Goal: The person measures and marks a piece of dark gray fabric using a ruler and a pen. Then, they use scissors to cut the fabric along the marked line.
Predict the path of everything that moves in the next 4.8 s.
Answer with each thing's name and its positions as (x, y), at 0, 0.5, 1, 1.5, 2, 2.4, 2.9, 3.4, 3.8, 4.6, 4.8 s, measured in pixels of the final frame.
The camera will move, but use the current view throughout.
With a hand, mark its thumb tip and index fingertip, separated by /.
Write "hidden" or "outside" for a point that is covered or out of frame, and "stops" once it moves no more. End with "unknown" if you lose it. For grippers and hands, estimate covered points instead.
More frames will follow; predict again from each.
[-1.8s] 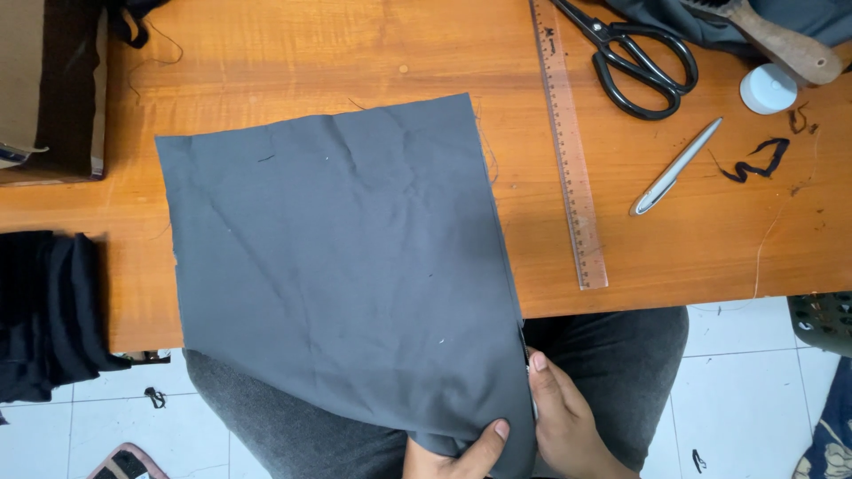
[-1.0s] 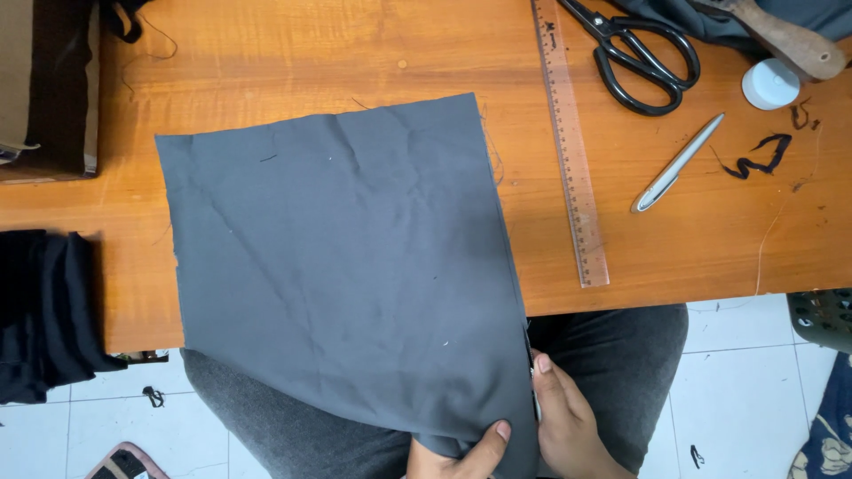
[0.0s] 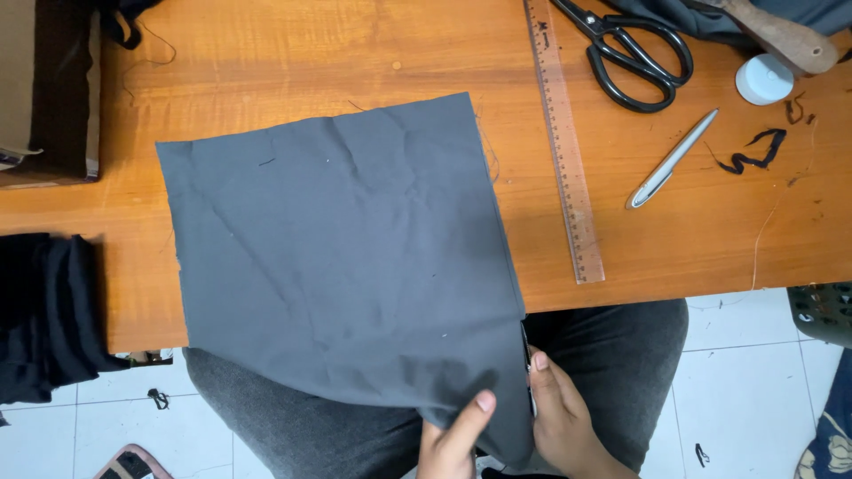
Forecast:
left hand: (499, 401)/(458, 347) (507, 344)/(482, 316) (513, 343)/(496, 335) (521, 341)/(502, 335) (527, 342)/(512, 349) (528, 342)/(519, 357) (524, 344)/(505, 344) (525, 347)/(508, 352) (527, 350)/(517, 364) (526, 355)/(513, 364) (528, 358)/(520, 372)
right hand: (537, 354)/(486, 353) (545, 374)/(493, 352) (542, 354)/(515, 373) (538, 361)/(510, 391) (539, 359)/(521, 400) stops

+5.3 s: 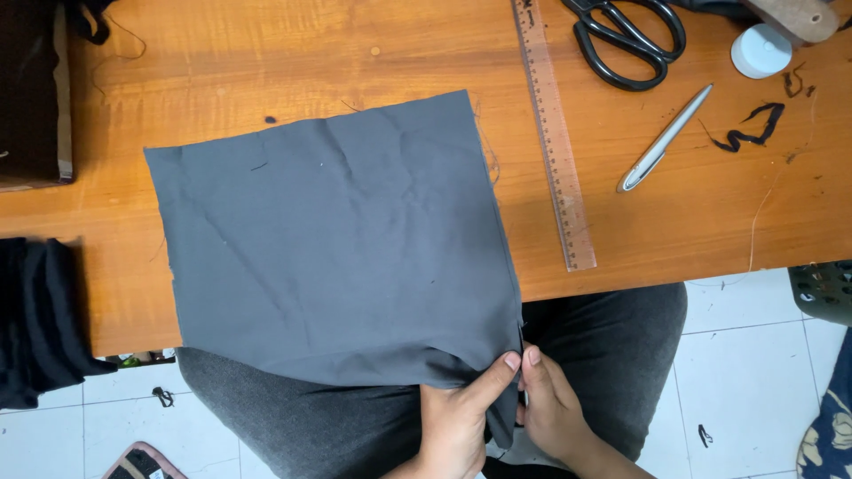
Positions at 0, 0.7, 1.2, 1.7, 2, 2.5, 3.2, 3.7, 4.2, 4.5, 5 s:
left hand: (516, 353)/(507, 357) (516, 355)/(504, 350) (517, 359)/(498, 330) (517, 362)/(495, 325) (504, 356)/(481, 316) (505, 356)/(479, 317) (506, 360)/(479, 320) (504, 361)/(473, 317) (505, 362)/(479, 322) (503, 362)/(473, 318) (505, 366)/(468, 318)
right hand: (531, 348)/(525, 389) (530, 348)/(523, 391) (532, 346)/(514, 388) (535, 343)/(481, 346) (534, 344)/(520, 386) (533, 341)/(489, 363) (536, 341)/(508, 380) (534, 338)/(514, 386) (537, 337)/(517, 385) (534, 336)/(499, 374) (536, 336)/(494, 362)

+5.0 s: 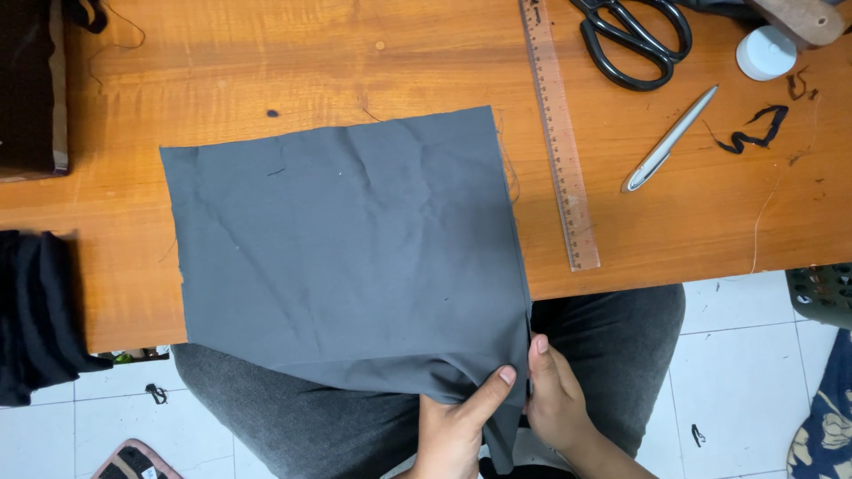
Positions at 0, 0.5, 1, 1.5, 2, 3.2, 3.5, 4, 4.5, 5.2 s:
dark gray fabric piece: (362, 275) (364, 277) (366, 281) (369, 285) (372, 289) (378, 299) (379, 300) (380, 301) (382, 305) (387, 309)
small black and white thread snips: (530, 355) (530, 356) (530, 355) (532, 355) (532, 353) (539, 343) (540, 342) (538, 341) (540, 341) (547, 337)
left hand: (509, 367)/(471, 318) (508, 370)/(475, 320) (508, 376)/(481, 328) (510, 383)/(480, 329) (510, 387)/(482, 335) (520, 402)/(483, 348) (520, 403)/(485, 348) (520, 409)/(483, 354) (521, 420)/(484, 351) (527, 426)/(479, 353)
right hand: (539, 337)/(496, 362) (540, 337)/(490, 357) (539, 336)/(492, 355) (544, 337)/(493, 354) (543, 336)/(497, 352) (552, 334)/(500, 333) (551, 334)/(497, 331) (550, 331)/(494, 333) (551, 331)/(499, 346) (559, 330)/(514, 352)

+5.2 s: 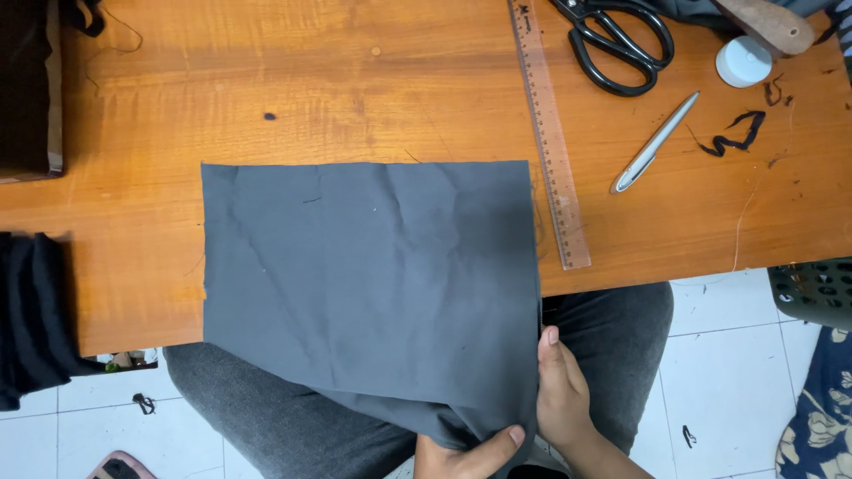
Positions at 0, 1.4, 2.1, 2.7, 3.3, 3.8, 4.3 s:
dark gray fabric piece: (383, 310) (384, 312) (383, 311) (376, 299) (389, 296) (358, 309) (374, 303)
small black and white thread snips: (541, 337) (539, 339) (542, 349) (543, 330) (625, 408) (496, 174) (573, 358)
left hand: (522, 422)/(474, 352) (519, 426)/(476, 358) (518, 416)/(480, 356) (481, 383)/(472, 353) (456, 378)/(443, 334) (433, 374)/(419, 338) (489, 355)/(464, 337)
right hand: (552, 329)/(508, 352) (551, 329)/(504, 346) (562, 334)/(514, 344) (534, 328)/(519, 343) (593, 379)/(601, 396) (484, 150)/(500, 135) (580, 356)/(549, 357)

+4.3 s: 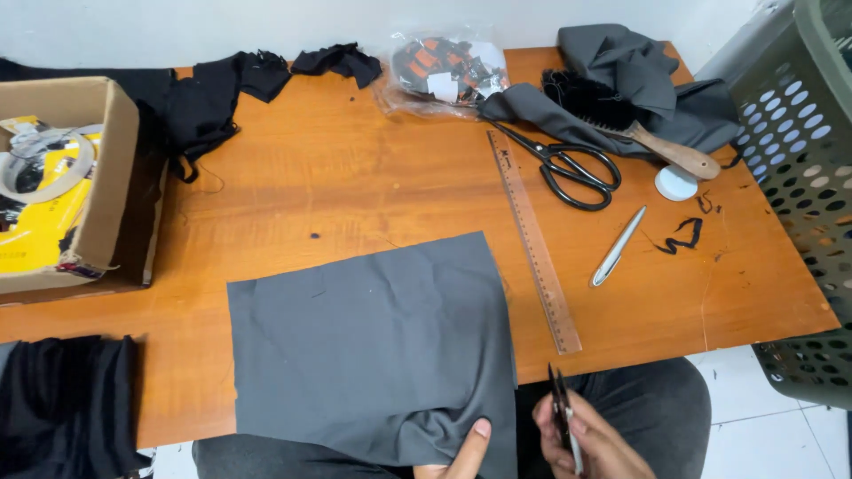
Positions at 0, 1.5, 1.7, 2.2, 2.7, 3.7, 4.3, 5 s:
dark gray fabric piece: (383, 373) hidden hidden hidden (403, 368) stops
small black and white thread snips: (564, 415) (537, 426) (534, 415) (542, 407) stops
right hand: (569, 411)/(544, 416) (522, 396)/(509, 452) (530, 383)/(517, 435) (531, 351)/(519, 409) (544, 388)/(535, 435) stops

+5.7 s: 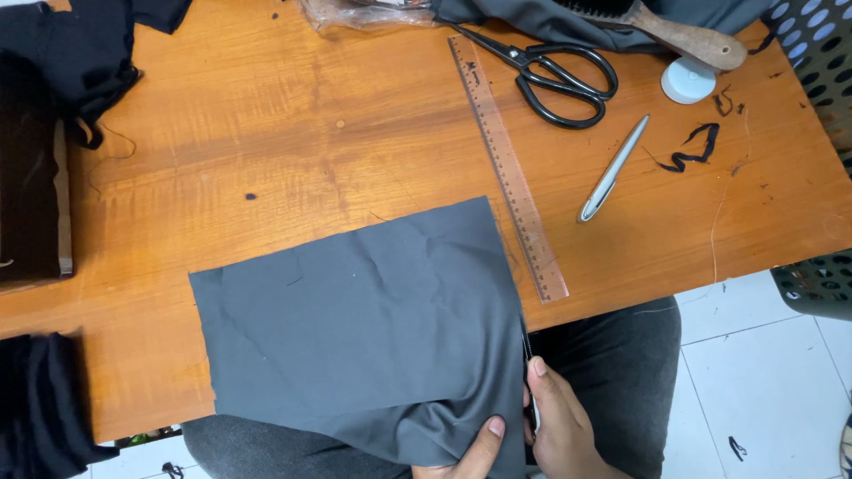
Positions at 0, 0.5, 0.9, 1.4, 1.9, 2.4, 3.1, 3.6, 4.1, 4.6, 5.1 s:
left hand: (506, 418)/(511, 399) (505, 417)/(516, 406) (505, 413)/(521, 410) (505, 416)/(518, 412) (503, 418)/(509, 407) (501, 422)/(507, 402) (501, 428)/(486, 396) (499, 424)/(505, 402) (499, 424)/(507, 412) (498, 428)/(497, 409) (501, 429)/(512, 422)

